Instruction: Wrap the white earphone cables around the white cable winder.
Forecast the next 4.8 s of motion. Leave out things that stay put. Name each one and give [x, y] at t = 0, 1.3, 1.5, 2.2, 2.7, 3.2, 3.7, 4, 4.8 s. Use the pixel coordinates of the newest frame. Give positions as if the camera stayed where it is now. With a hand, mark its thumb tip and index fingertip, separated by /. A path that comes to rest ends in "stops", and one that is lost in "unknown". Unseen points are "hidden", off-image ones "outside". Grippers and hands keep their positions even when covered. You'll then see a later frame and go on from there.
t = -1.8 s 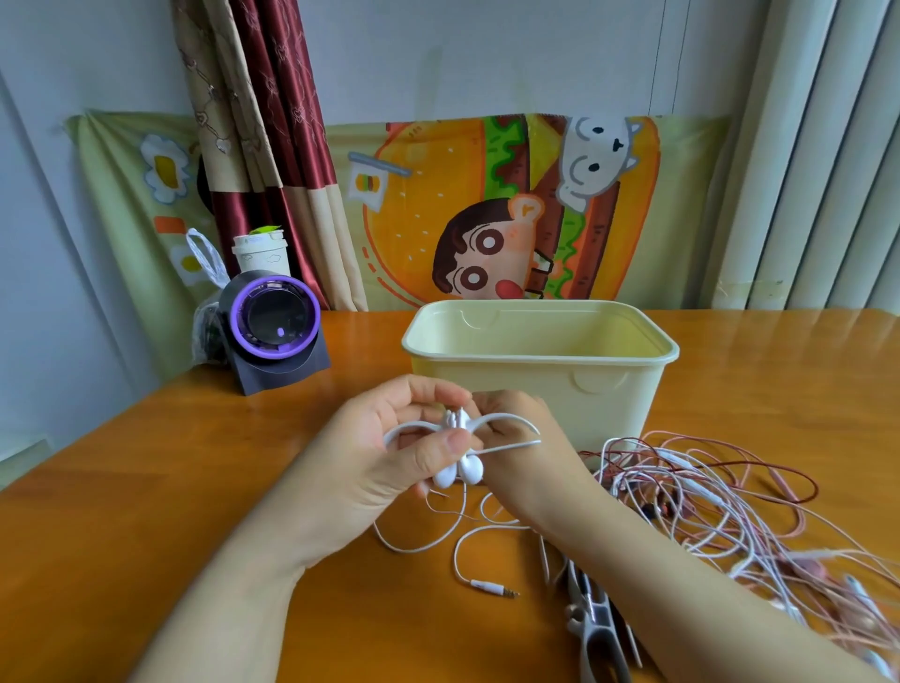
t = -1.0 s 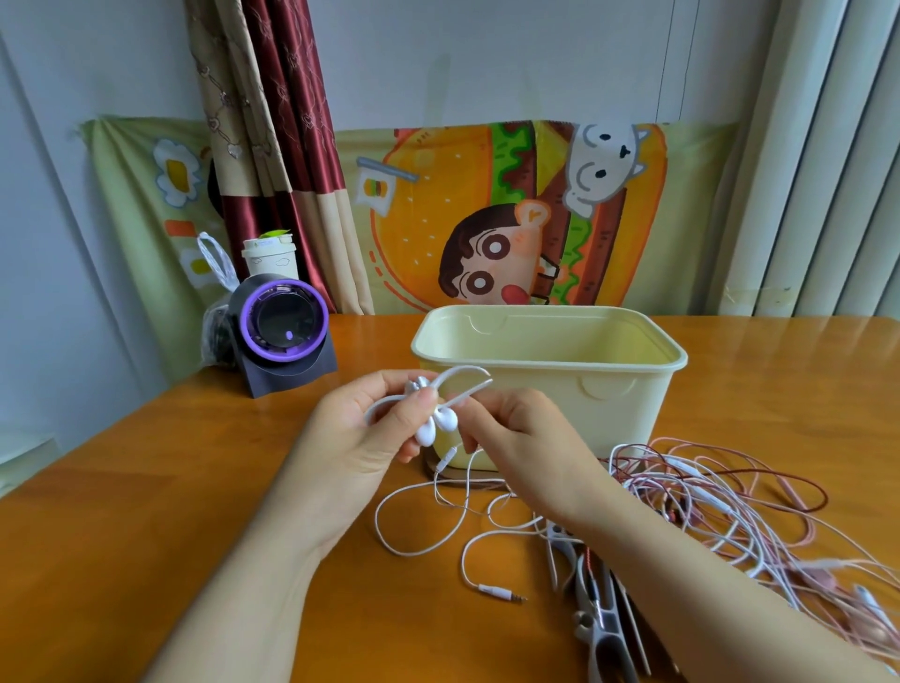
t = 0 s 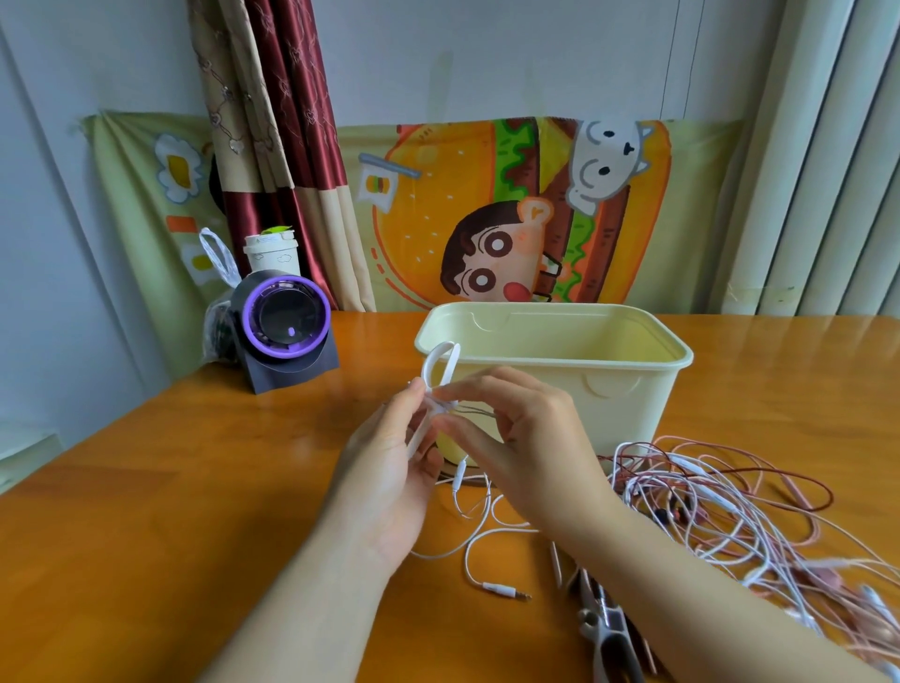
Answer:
white cable winder: [433, 397] [436, 390] [421, 386] [474, 417] [488, 430] [448, 374] [415, 388] [464, 407] [494, 413]
white wired earphones: [440, 407] [453, 390] [438, 383] [491, 427] [509, 441] [467, 372] [431, 383] [481, 417] [517, 420]
left hand: [423, 379]/[450, 385] [424, 385]/[443, 378] [417, 380]/[440, 371] [493, 416]/[486, 398] [498, 435]/[495, 405] [455, 379]/[462, 359] [421, 385]/[431, 370] [475, 408]/[468, 394] [498, 415]/[515, 389]
right hand: [439, 417]/[434, 393] [475, 407]/[462, 413] [449, 443]/[471, 480] [497, 342]/[502, 383] [503, 325]/[519, 363] [467, 385]/[498, 434] [441, 438]/[462, 477] [494, 366]/[491, 393] [498, 358]/[508, 395]

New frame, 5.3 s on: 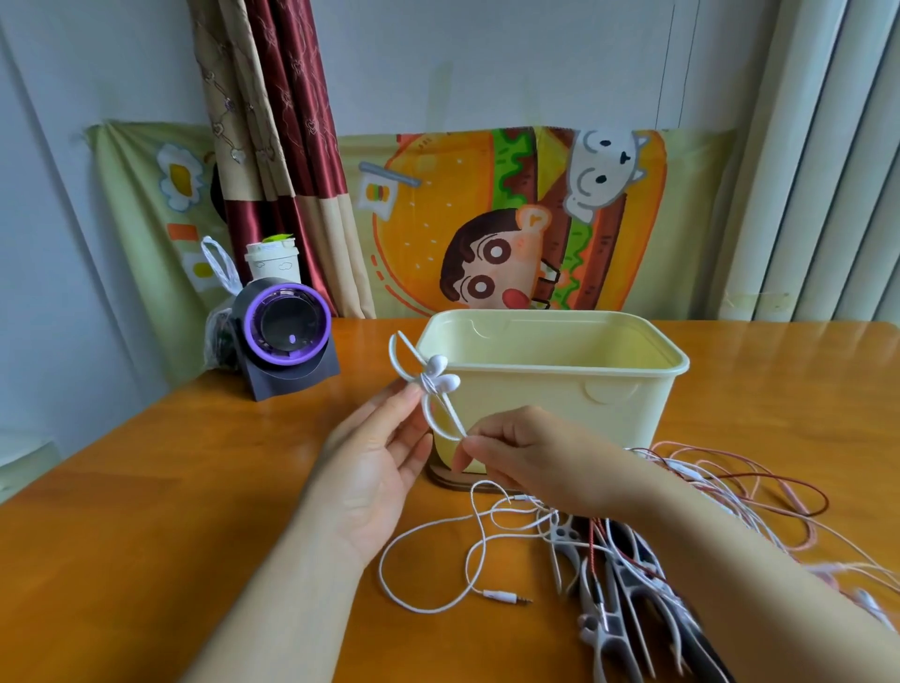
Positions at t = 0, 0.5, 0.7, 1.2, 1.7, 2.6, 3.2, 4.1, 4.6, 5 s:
white cable winder: [427, 384] [465, 416] [505, 434] [474, 384] [424, 387] [515, 434] [412, 377] [499, 412] [419, 384] [468, 433]
white wired earphones: [440, 376] [483, 419] [525, 443] [489, 382] [436, 380] [538, 442] [423, 370] [516, 413] [429, 377] [482, 440]
left hand: [426, 388]/[443, 372] [470, 419]/[464, 398] [505, 444]/[504, 418] [491, 406]/[483, 367] [420, 391]/[427, 371] [523, 456]/[524, 414] [410, 383]/[416, 360] [509, 429]/[498, 396] [418, 389]/[422, 370] [470, 437]/[467, 417]
right hand: [461, 436]/[456, 476] [495, 387]/[498, 417] [514, 353]/[523, 380] [479, 411]/[498, 459] [461, 427]/[465, 484] [498, 355]/[522, 395] [455, 430]/[461, 460] [513, 366]/[531, 414] [457, 435]/[468, 459] [491, 389]/[497, 406]

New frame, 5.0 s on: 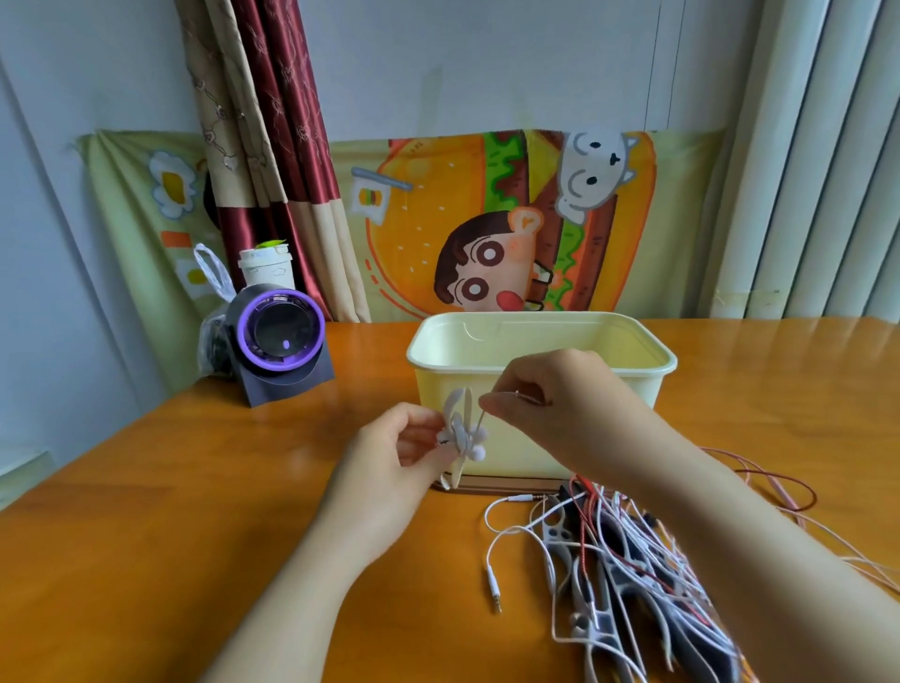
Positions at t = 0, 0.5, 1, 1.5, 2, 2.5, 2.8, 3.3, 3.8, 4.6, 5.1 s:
white cable winder: [458, 435] [483, 432] [421, 407] [492, 441] [407, 382] [487, 433] [496, 438] [404, 377] [476, 420] [404, 365] [281, 392]
white wired earphones: [472, 442] [501, 435] [437, 406] [507, 451] [418, 377] [500, 445] [511, 450] [412, 369] [488, 428] [403, 354] [279, 380]
left hand: [460, 440]/[457, 420] [487, 450]/[480, 416] [424, 412]/[421, 392] [488, 457]/[493, 423] [405, 389]/[408, 366] [480, 448]/[485, 421] [494, 452]/[497, 421] [399, 381]/[405, 362] [477, 435]/[476, 406] [402, 388]/[417, 342] [290, 389]/[295, 377]
right hand: [479, 392]/[487, 408] [487, 388]/[506, 426] [449, 427]/[456, 457] [509, 343]/[506, 378] [451, 430]/[449, 464] [500, 341]/[516, 372] [506, 330]/[518, 366] [455, 426]/[456, 452] [485, 364]/[512, 389] [484, 440]/[481, 468] [515, 408]/[498, 439]

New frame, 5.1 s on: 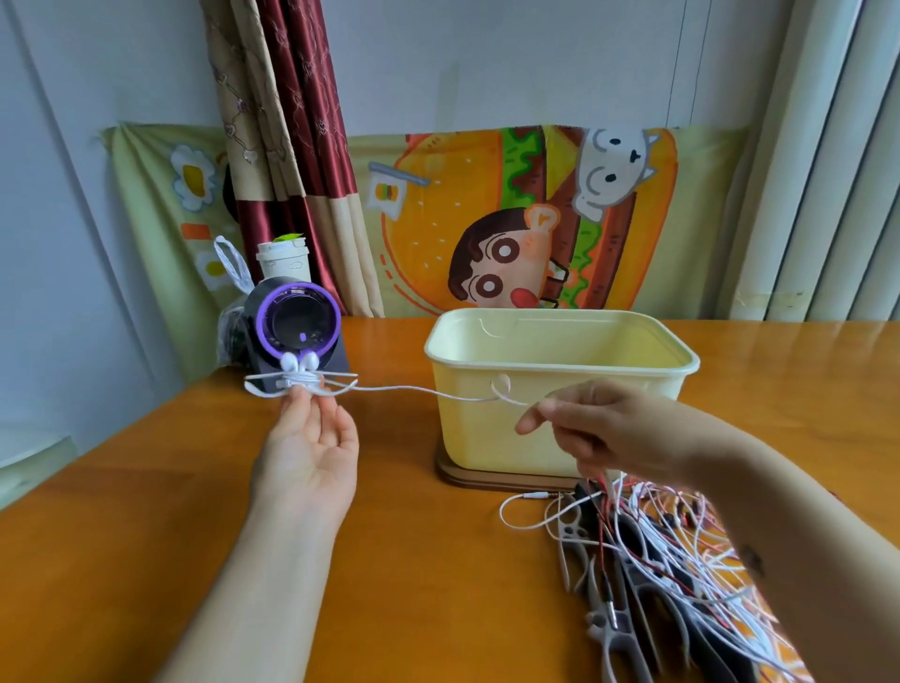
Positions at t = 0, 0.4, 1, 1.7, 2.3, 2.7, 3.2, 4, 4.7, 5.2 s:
white cable winder: [301, 383] [315, 404] [426, 349] [463, 384] [476, 394] [520, 427] [465, 373] [450, 395] [519, 436] [435, 370]
white wired earphones: [301, 370] [317, 394] [441, 345] [474, 383] [490, 395] [535, 435] [476, 370] [462, 390] [532, 449] [444, 362]
left hand: [310, 380]/[315, 368] [322, 399]/[330, 391] [428, 360]/[419, 332] [464, 396]/[461, 372] [480, 405]/[481, 380] [513, 444]/[519, 410] [479, 389]/[479, 352] [453, 396]/[462, 381] [514, 455]/[514, 421] [430, 374]/[446, 349]
right hand: [534, 404]/[517, 435] [569, 312]/[559, 346] [459, 369]/[468, 325] [467, 394]/[486, 429] [521, 339]/[537, 379] [518, 342]/[543, 369] [480, 377]/[508, 430] [504, 434]/[485, 435] [515, 346]/[549, 374] [473, 396]/[487, 442]

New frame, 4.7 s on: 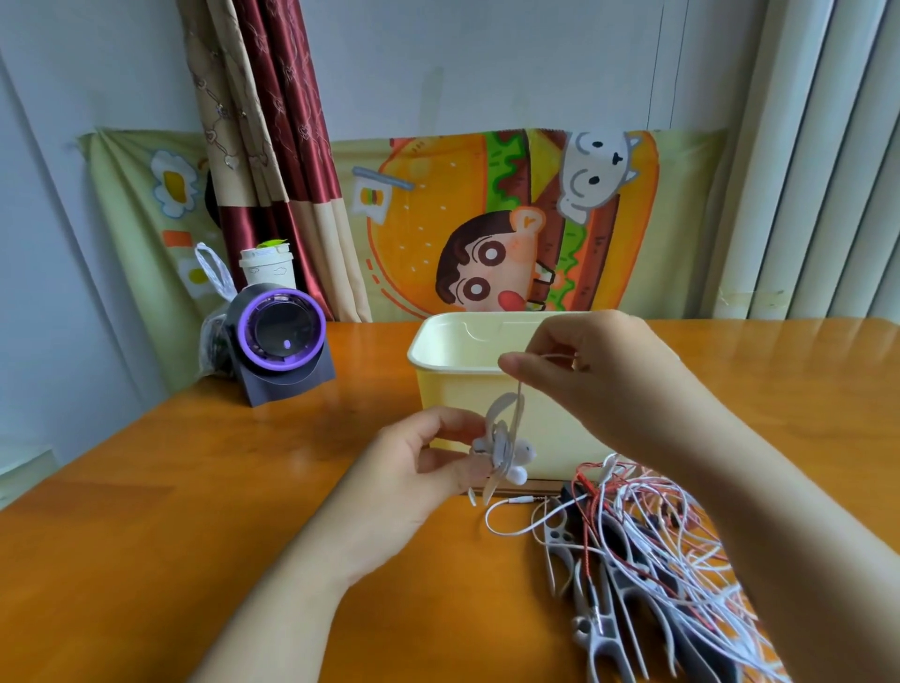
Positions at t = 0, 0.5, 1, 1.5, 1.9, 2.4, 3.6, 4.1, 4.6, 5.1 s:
white cable winder: [501, 442] [416, 377] [408, 390] [451, 415] [498, 439] [481, 419] [414, 390] [422, 388] [461, 419] [452, 406]
white wired earphones: [513, 455] [424, 368] [419, 383] [465, 417] [509, 452] [496, 430] [421, 393] [429, 391] [476, 411] [468, 405]
left hand: [495, 461]/[496, 426] [410, 381]/[427, 355] [404, 390]/[420, 372] [455, 412]/[452, 397] [491, 453]/[496, 421] [485, 433]/[484, 397] [419, 384]/[429, 373] [427, 387]/[432, 363] [490, 427]/[478, 404] [480, 419]/[480, 384]
right hand: [494, 352]/[529, 378] [454, 402]/[470, 448] [440, 440]/[447, 463] [474, 378]/[480, 406] [502, 357]/[518, 382] [478, 388]/[476, 424] [417, 425]/[436, 424] [439, 411]/[451, 419] [481, 386]/[487, 389] [491, 370]/[486, 380]

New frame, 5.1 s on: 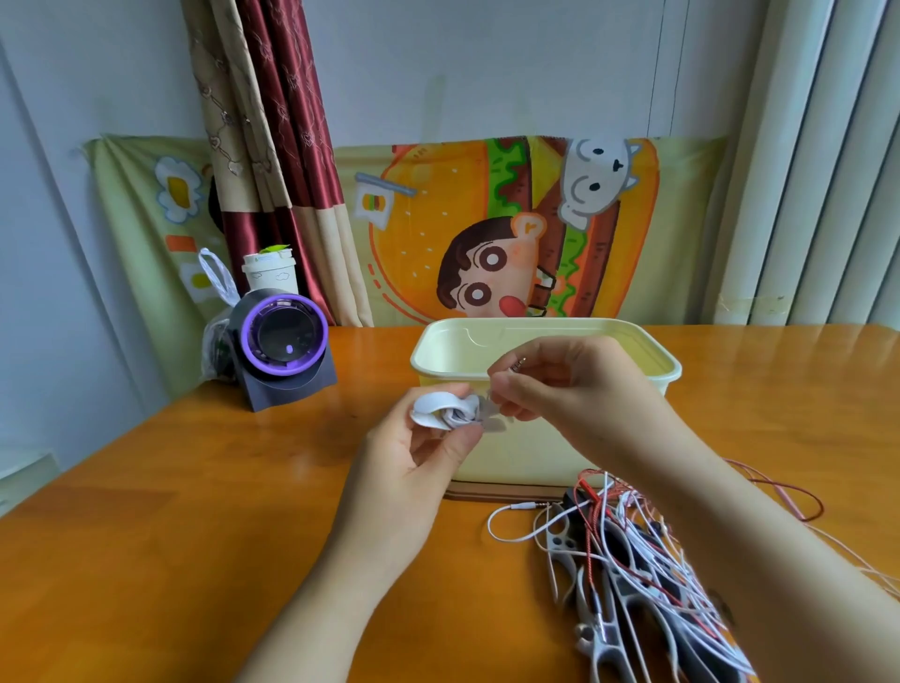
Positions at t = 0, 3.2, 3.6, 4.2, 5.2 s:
white wired earphones: [471, 411] [457, 443] [453, 443] [454, 424] [463, 407]
right hand: [494, 377]/[489, 386] [472, 418]/[466, 421] [468, 416]/[459, 422] [479, 394]/[474, 400] [477, 386]/[466, 384]

